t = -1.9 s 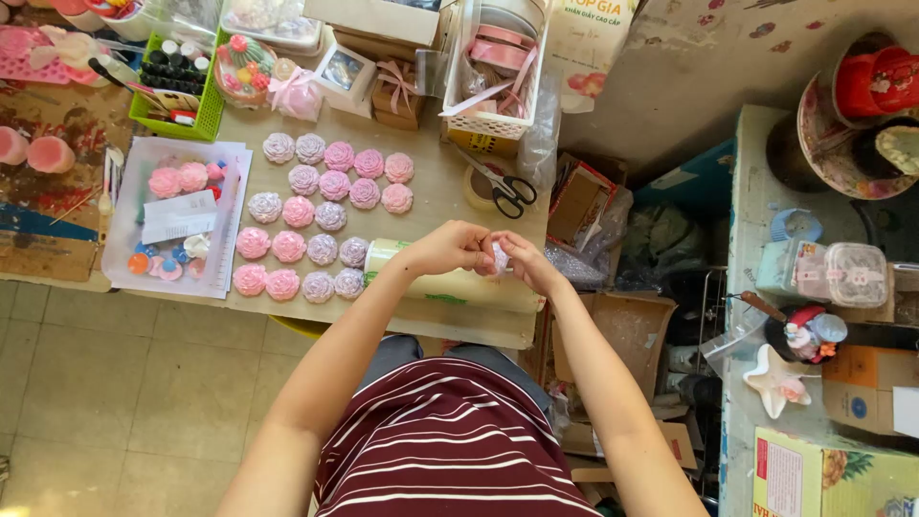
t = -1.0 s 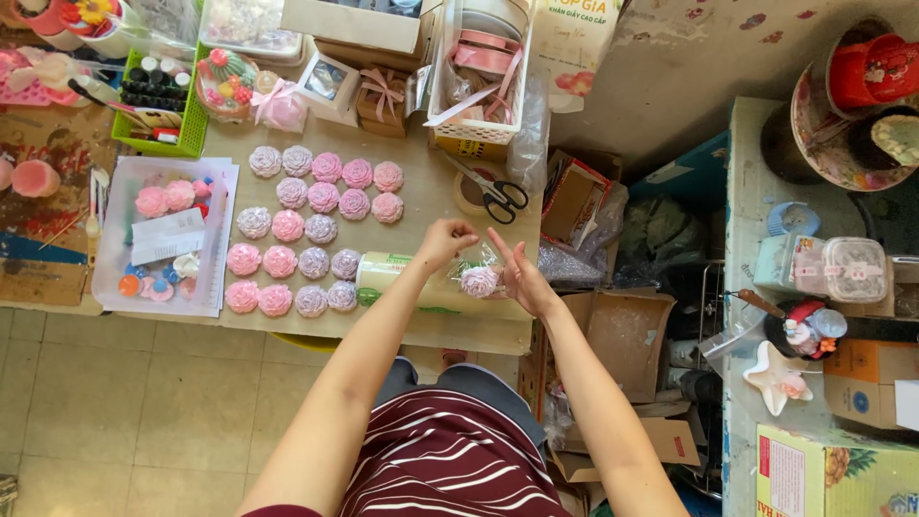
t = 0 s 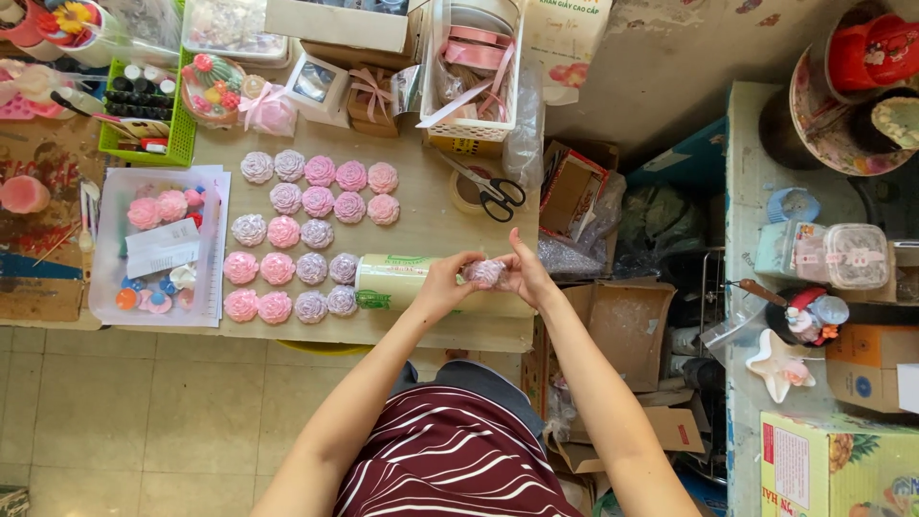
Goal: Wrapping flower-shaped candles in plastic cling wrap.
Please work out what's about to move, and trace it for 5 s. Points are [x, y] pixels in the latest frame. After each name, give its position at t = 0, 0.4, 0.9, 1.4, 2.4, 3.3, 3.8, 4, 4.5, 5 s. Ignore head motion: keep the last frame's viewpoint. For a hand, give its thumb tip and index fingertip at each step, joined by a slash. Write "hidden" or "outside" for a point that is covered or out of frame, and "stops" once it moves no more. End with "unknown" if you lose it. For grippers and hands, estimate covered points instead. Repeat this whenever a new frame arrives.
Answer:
left hand: [484, 286]/[480, 256] [486, 280]/[480, 259] [485, 279]/[489, 270] [481, 268]/[481, 263] [484, 277]/[483, 263] stops
right hand: [521, 229]/[484, 264] [520, 223]/[497, 253] [503, 221]/[500, 217] [508, 278]/[502, 288] [506, 292]/[497, 293] [513, 283]/[502, 285] [506, 292]/[502, 295] [507, 289]/[504, 292] [513, 290]/[511, 291] [507, 299]/[501, 301]

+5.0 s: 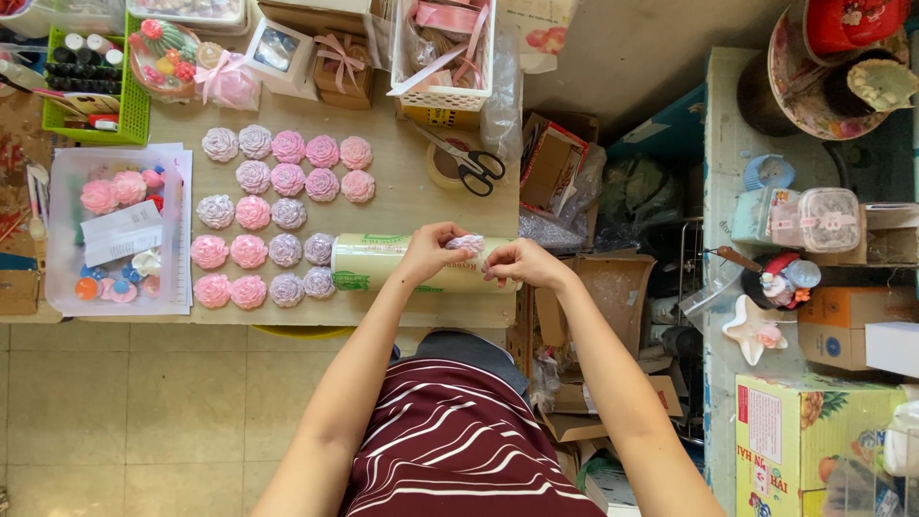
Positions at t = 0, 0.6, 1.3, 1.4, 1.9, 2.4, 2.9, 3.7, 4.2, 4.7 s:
black-handled scissors: [465, 161] [465, 161] [465, 161] [465, 161] [465, 161] [465, 161] [465, 161] [465, 161] [462, 162] [550, 259]
left hand: [470, 254]/[468, 241] [470, 253]/[468, 241] [466, 253]/[465, 240] [466, 253]/[465, 240] [469, 259]/[471, 244] [476, 247]/[479, 241] [470, 255]/[474, 246] [465, 250]/[471, 238] [464, 235]/[469, 234] [464, 227]/[469, 227]
right hand: [492, 271]/[486, 273] [494, 262]/[492, 265] [507, 253]/[506, 255] [516, 245]/[513, 247] [524, 251]/[521, 233] [519, 259]/[520, 255] [496, 227]/[500, 220] [462, 216]/[476, 206] [480, 186]/[488, 171] [571, 284]/[580, 249]

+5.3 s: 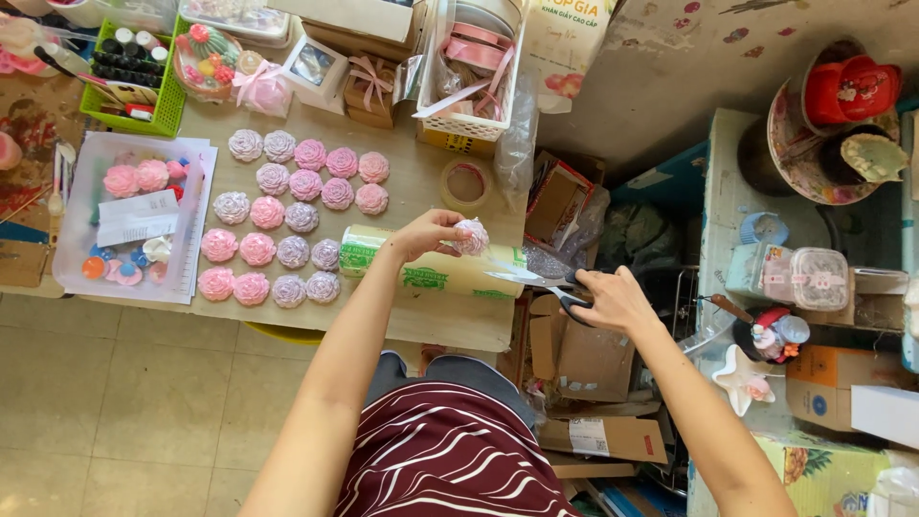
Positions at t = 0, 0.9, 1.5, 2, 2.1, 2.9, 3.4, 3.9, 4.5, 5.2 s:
pale lavender flower candle: [470, 237] [461, 221] [459, 197] [401, 186] [401, 190] [361, 250] [348, 260] [369, 257] [360, 252] [369, 279]
black-handled scissors: [549, 283] [503, 276] [485, 262] [464, 185] [463, 184] [468, 191] stops
left hand: [468, 234]/[475, 232] [456, 215]/[465, 215] [450, 187]/[462, 189] [366, 178]/[394, 175] [364, 185]/[395, 181] [330, 214]/[356, 231] [334, 217]/[355, 222] [316, 206]/[386, 223] [356, 234]/[392, 241] [393, 272]/[407, 270]
right hand: [565, 305]/[585, 289] [512, 304]/[531, 285] [492, 282]/[501, 269] [473, 204]/[484, 188] [469, 192]/[480, 178] [381, 236]/[387, 238] [347, 250]/[365, 234] [368, 249]/[379, 242] [350, 315]/[372, 260] [373, 294]/[383, 288]

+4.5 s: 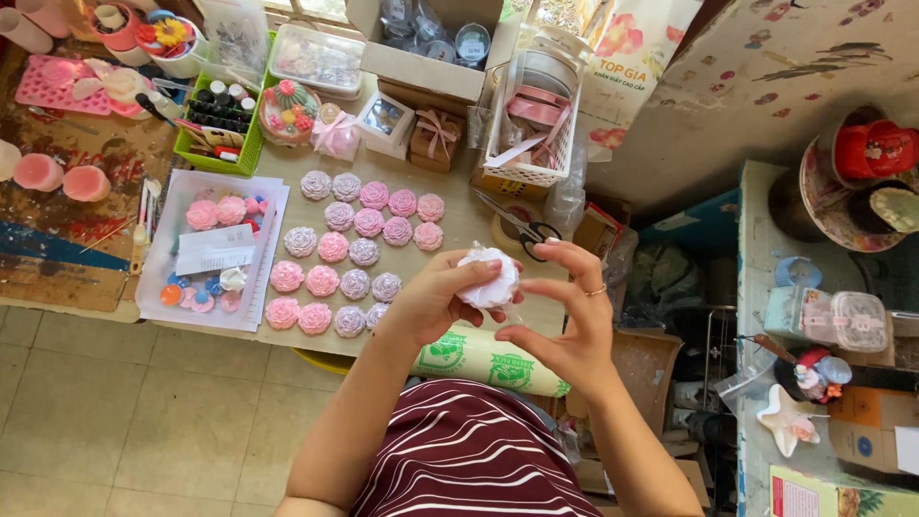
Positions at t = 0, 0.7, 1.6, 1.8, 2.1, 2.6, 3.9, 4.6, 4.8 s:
pale lavender flower candle: [488, 279] [501, 301] [506, 304] [506, 294] [507, 288] [499, 286] [331, 226] [317, 208] [320, 206]
roll of cling wrap: [487, 360] [487, 360] [487, 360] [487, 360] [487, 360] [487, 360] [487, 360] [496, 331] [498, 334]
left hand: [490, 262]/[513, 270] [519, 296]/[519, 296] [524, 321]/[527, 294] [516, 304]/[524, 288] [513, 295]/[527, 276] [506, 287]/[521, 274] [329, 223]/[332, 224] [331, 218]/[314, 206] [334, 212]/[314, 204]
right hand: [495, 333]/[522, 285] [515, 315]/[532, 309] [515, 302]/[528, 293] [521, 295]/[533, 292] [520, 305]/[529, 302] [504, 330]/[514, 317] [600, 292]/[605, 293] [593, 335]/[602, 343] [587, 337]/[592, 341]

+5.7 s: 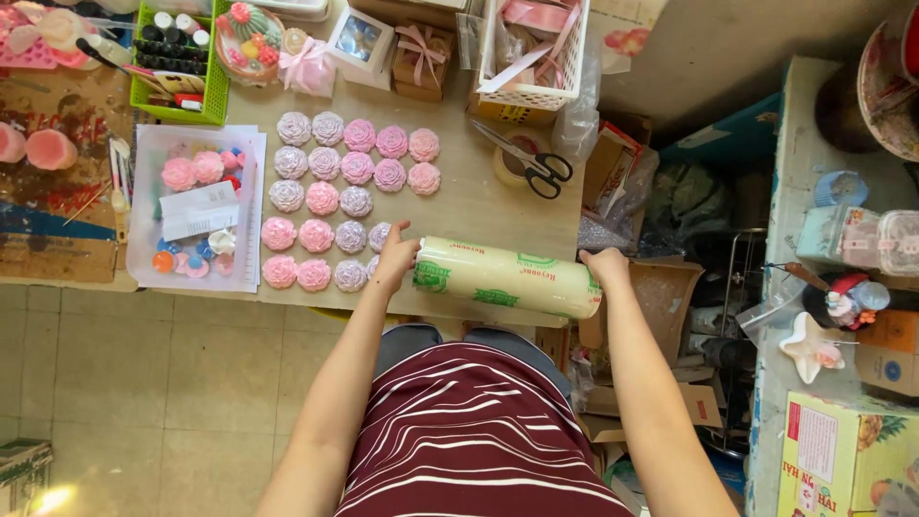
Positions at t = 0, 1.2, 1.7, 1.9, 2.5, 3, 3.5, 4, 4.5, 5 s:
lilac-pink flower candle: [324, 162] [324, 162] [324, 162] [324, 162] [324, 162] [324, 162] [324, 162] [320, 158] [352, 130] [450, 169]
roll of cling wrap: [507, 277] [503, 277] [504, 272] [508, 267] [509, 251] [493, 256] [480, 220] [469, 216] [486, 222] [501, 221]
left hand: [418, 245]/[410, 224] [460, 254]/[461, 247] [454, 253]/[457, 241] [442, 246]/[444, 243] [444, 258]/[446, 255] [432, 257]/[432, 245] [456, 253]/[456, 252] [451, 250]/[448, 252] [448, 253]/[447, 254] [435, 225]/[434, 228]
right hand: [581, 254]/[599, 265] [489, 264]/[494, 261] [496, 258]/[498, 260] [500, 253]/[502, 256] [520, 253]/[519, 253] [516, 227]/[518, 228] [357, 146]/[348, 127] [334, 172]/[307, 145] [337, 151]/[339, 125] [463, 158]/[450, 154]

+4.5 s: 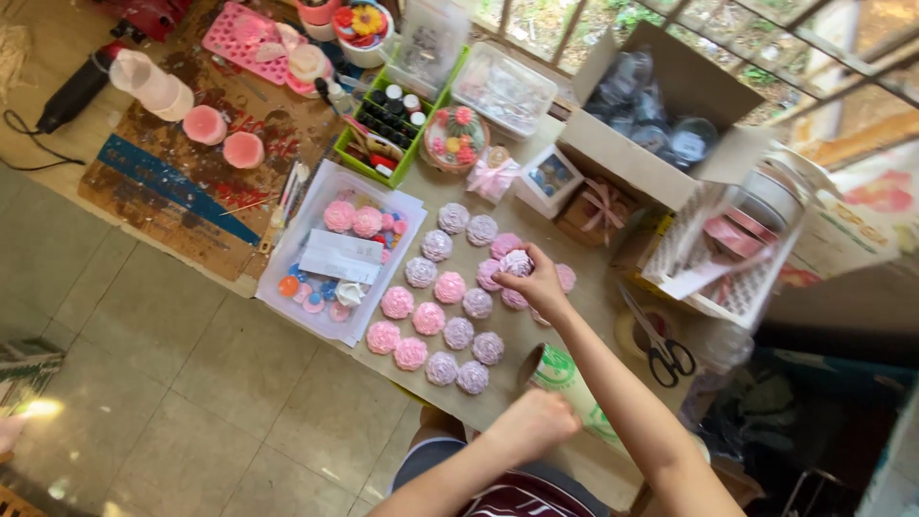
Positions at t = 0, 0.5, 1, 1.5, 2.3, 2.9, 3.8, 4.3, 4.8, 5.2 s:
lilac-pink flower candle: [515, 264] [591, 344] [581, 373] [591, 388] [596, 384] [611, 388] [600, 384] [603, 385] [605, 369] [603, 370]
roll of cling wrap: [600, 405] [613, 409] [619, 429] [622, 412] stops
black-handled scissors: [658, 343] [658, 343] [658, 343] [658, 343] [658, 343] [658, 343] [653, 346] [665, 369] [670, 514] [638, 456]
left hand: [557, 426]/[555, 426] [559, 396]/[555, 397] [587, 380]/[585, 377] [591, 343]/[592, 339] [588, 332]/[585, 321] [617, 407]/[617, 372] [613, 399]/[605, 372] [614, 403]/[607, 374] [615, 380]/[606, 358] [610, 378]/[605, 357]
right hand: [495, 278]/[505, 252] [609, 341]/[593, 325] [595, 359]/[579, 351] [632, 373]/[601, 345] [644, 354]/[591, 368] [647, 347]/[602, 371] [657, 364]/[670, 351] [666, 384]/[680, 382] outside [661, 471]/[623, 485]

